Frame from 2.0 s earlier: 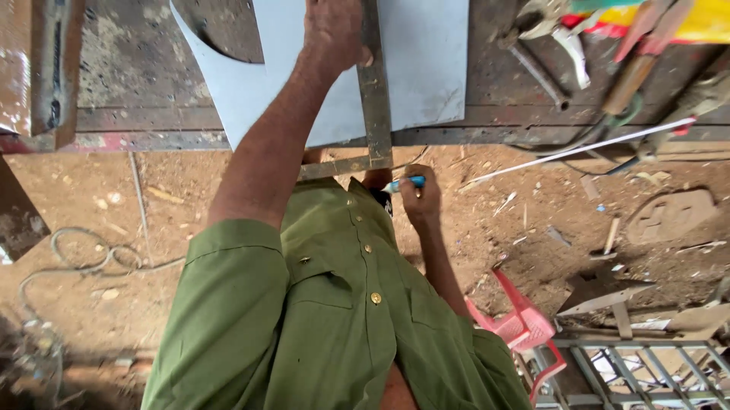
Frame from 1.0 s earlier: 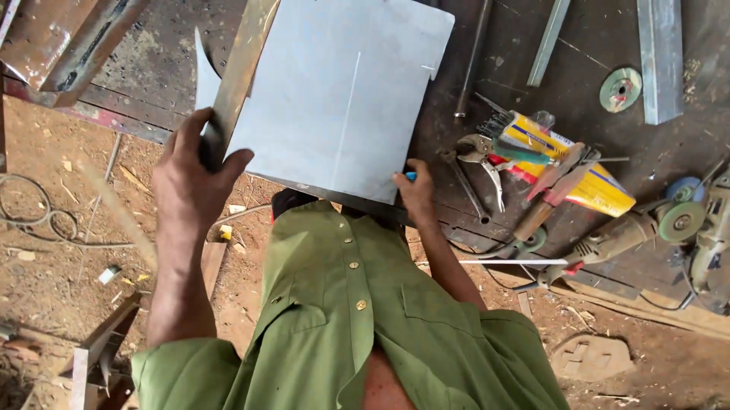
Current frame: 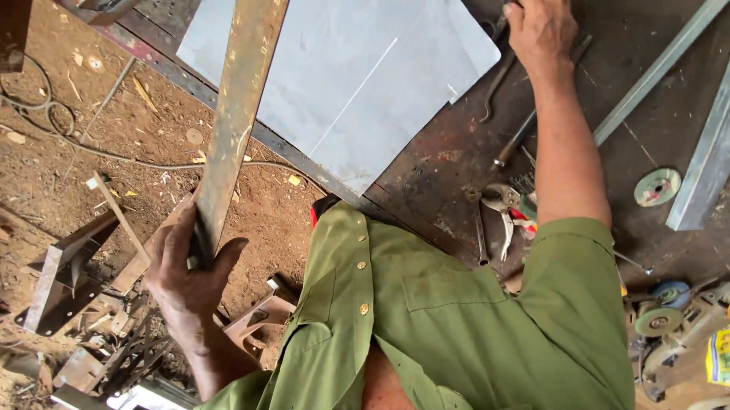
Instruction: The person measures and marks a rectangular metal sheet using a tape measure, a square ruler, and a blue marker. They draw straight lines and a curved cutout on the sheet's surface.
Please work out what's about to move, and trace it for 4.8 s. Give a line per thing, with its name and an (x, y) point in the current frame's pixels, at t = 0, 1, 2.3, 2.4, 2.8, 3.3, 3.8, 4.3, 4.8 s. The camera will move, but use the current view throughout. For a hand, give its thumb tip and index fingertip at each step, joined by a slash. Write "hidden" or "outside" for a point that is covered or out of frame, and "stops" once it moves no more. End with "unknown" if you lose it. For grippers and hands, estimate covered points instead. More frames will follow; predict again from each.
rusty L-shaped square ruler: (237, 102) (446, 170) (569, 17) stops
white tape measure strip: hidden hidden hidden hidden (321, 122) (260, 199) (242, 212) (264, 222) (261, 220)
blue marker with white tip: (482, 173) (515, 206) (470, 140) (451, 133) (401, 81) (380, 67) (381, 67) (381, 67) (426, 91)
left hand: (245, 243)/(190, 212) (415, 160)/(456, 148) unknown
right hand: (515, 8)/outside (555, 191)/(532, 148) (473, 98)/(474, 96) (449, 88)/(450, 86) (405, 33)/(397, 28) (359, 60)/(362, 55) (364, 73)/(365, 69) (370, 71)/(363, 52) (412, 70)/(414, 67)

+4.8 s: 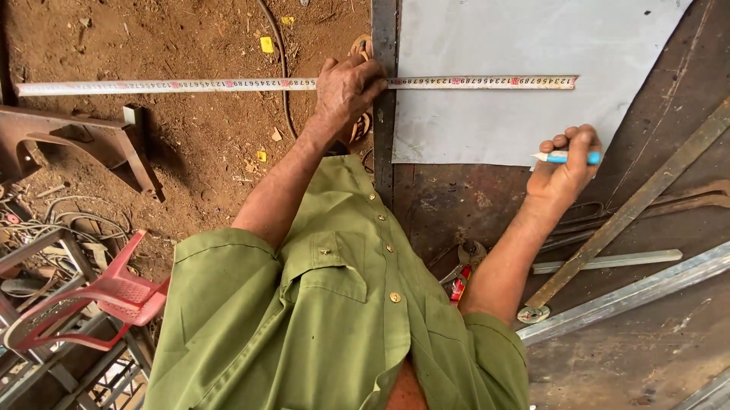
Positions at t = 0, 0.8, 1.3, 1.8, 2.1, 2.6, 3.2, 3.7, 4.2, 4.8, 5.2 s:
grey metal sheet with curved cutout: (513, 51) (513, 51) (513, 51) (513, 51) (513, 51) (513, 51) (513, 51) (504, 43) (478, 17) (479, 26) (483, 42)
rusty L-shaped square ruler: (650, 194) (650, 194) (650, 194) (650, 194) (650, 194) (650, 194) (642, 188) (557, 154) (467, 164) (473, 100) (477, 109)
white tape measure strip: (291, 84) (281, 82) (285, 82) (288, 81) (295, 120) (264, 82) hidden hidden outside stops
blue marker with white tip: (568, 157) (602, 98) (602, 95) (608, 117) (591, 187) (621, 245) (592, 256) (495, 261) (418, 272) (409, 204) (418, 205)
left hand: (383, 81)/(381, 70) (383, 79)/(377, 72) (383, 80)/(379, 74) (385, 78)/(381, 74) (370, 128)/(367, 124) (352, 101)/(346, 100) (504, 87)/(537, 62) (458, 170)/(502, 129) (383, 133)/(422, 126) (468, 127)/(508, 57) (474, 128)/(511, 63)
right hand: (587, 137)/(579, 130) (590, 97)/(598, 92) (594, 92)/(601, 89) (600, 113)/(605, 110) (584, 179)/(591, 182) (607, 228)/(612, 228) (581, 243)/(607, 244) (480, 237)/(508, 240) (408, 250)/(435, 255) (407, 191)/(431, 195) (414, 192)/(439, 195)

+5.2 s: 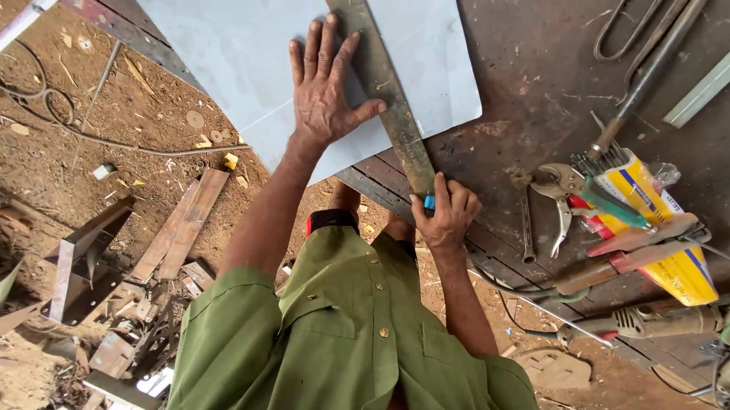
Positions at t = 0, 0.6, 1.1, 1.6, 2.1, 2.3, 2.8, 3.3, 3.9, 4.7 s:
rusty L-shaped square ruler: (386, 85) (392, 91) (391, 88) (389, 83) (389, 89) (386, 89) (390, 112) (381, 107) (392, 106) (375, 103)
blue marker with white tip: (430, 202) (431, 201) (433, 202) (434, 201) (434, 201) (435, 202) (442, 56) (393, 53) (440, 197) (422, 191)
left hand: (389, 107)/(355, 33) (391, 102)/(356, 33) (392, 104)/(357, 31) (394, 104)/(359, 31) (393, 105)/(359, 33) (393, 104)/(359, 33) (391, 103)/(357, 32) (388, 103)/(356, 31) (383, 91)/(358, 30) (265, 182)/(274, 176)
right hand: (415, 195)/(440, 175) (417, 192)/(442, 172) (418, 192)/(444, 173) (419, 193)/(446, 173) (419, 194)/(445, 174) (419, 196)/(445, 174) (430, 58)/(434, 52) (383, 60)/(395, 57) (430, 196)/(440, 195) (413, 181)/(421, 184)

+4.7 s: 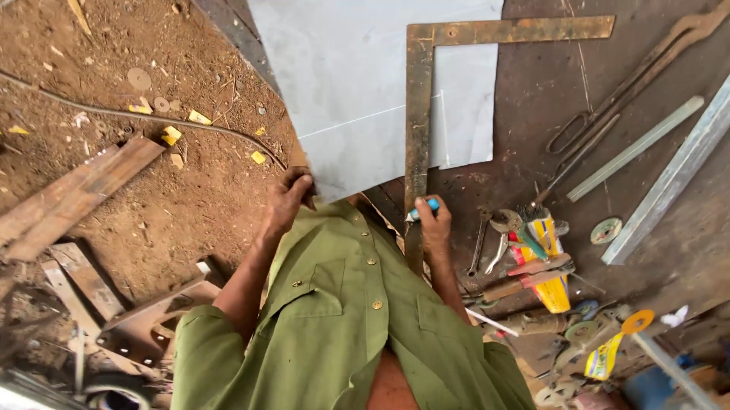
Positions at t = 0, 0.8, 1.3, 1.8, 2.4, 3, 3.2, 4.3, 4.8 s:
grey metal sheet with curved cutout: (371, 74) (402, 101) (410, 88) stops
rusty L-shaped square ruler: (417, 137) (600, 69) (569, 143) stops
white tape measure strip: outside outside outside outside (318, 102) (342, 97) (318, 56) (297, 36) (284, 31)
blue marker with white tip: (424, 208) (616, 126) (481, 215) (465, 241) (524, 224) (494, 192) (507, 190) (478, 186) (481, 182)
left hand: (308, 176)/(312, 172) (399, 208)/(401, 210) (328, 28)/outside outside (381, 133)/(374, 135) (404, 129)/(404, 123) (409, 108)/(390, 104) (402, 113)/(396, 104) (403, 111)/(395, 104)
right hand: (420, 199)/(422, 203) (619, 113)/(609, 122) (472, 208)/(470, 208) (458, 232)/(454, 229) (513, 213)/(512, 202) (484, 182)/(480, 176) (517, 187)/(504, 175) (473, 178)/(482, 166) (472, 177)/(482, 167)

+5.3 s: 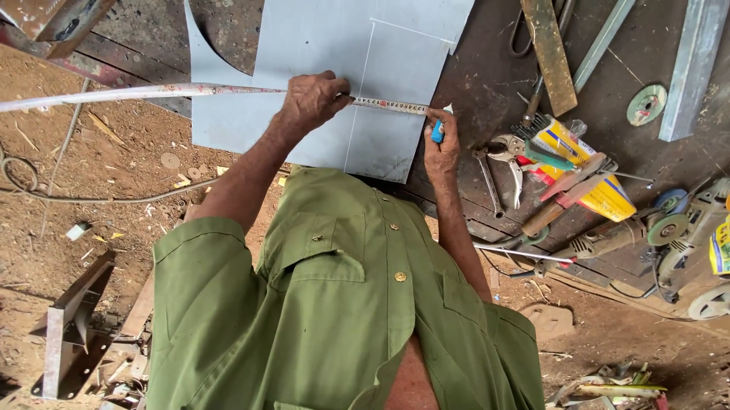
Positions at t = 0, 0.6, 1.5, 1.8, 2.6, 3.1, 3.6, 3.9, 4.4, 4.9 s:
white tape measure strip: (217, 89) (209, 73) (200, 11) (210, 12) (214, 12) (219, 2) (222, 10) (225, 8) (219, 11) (218, 11)
blue marker with white tip: (439, 129) (439, 130) (441, 58) (442, 62) (449, 48) (433, 67) (437, 62) (464, 94) (444, 116) (445, 116)
left hand: (351, 98)/(340, 95) (355, 92)/(352, 90) (349, 17)/(341, 19) (353, 17)/(347, 19) (358, 16)/(343, 14) (352, 14)/(340, 12) (372, 14)/(362, 13) stops
right hand: (429, 128)/(430, 113) (430, 127)/(432, 111) (433, 58)/(437, 50) (432, 63)/(438, 58) (440, 46)/(443, 44) (423, 66)/(430, 36) (428, 62)/(430, 43) (455, 92)/(458, 93) (436, 115)/(439, 113) (437, 116)/(439, 113)

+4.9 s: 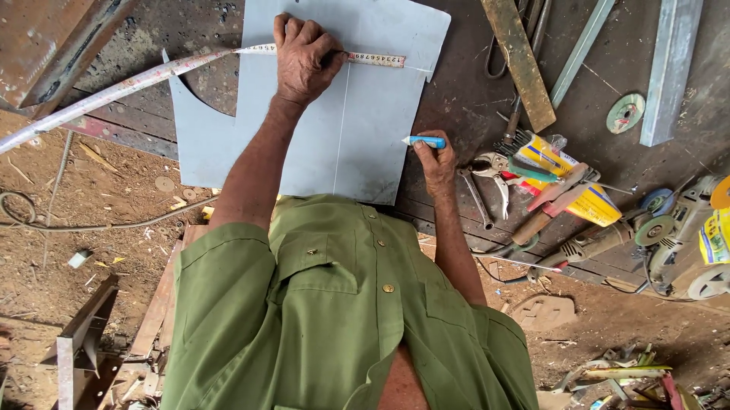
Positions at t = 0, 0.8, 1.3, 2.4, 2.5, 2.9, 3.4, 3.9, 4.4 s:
white tape measure strip: (192, 63) (193, 63) (191, 63) (188, 62) (191, 61) (194, 61) (196, 61) (203, 122) (207, 244)
blue marker with white tip: (425, 141) (425, 142) (425, 142) (451, 83) (450, 83) (449, 82) (449, 86) (436, 192) (404, 198)
left hand: (344, 50)/(334, 51) (347, 51)/(335, 52) (345, 51)/(334, 51) (346, 53)/(332, 51) (347, 52)/(332, 51) (349, 51)/(333, 51) (348, 52)/(333, 51) (333, 105)/(316, 105) (321, 200)/(311, 202)
right hand: (417, 142)/(420, 138) (417, 142)/(420, 138) (417, 142)/(420, 138) (443, 81)/(449, 75) (442, 82)/(448, 76) (442, 82)/(447, 76) (440, 85)/(446, 82) (425, 190)/(423, 188) (396, 200)/(405, 194)

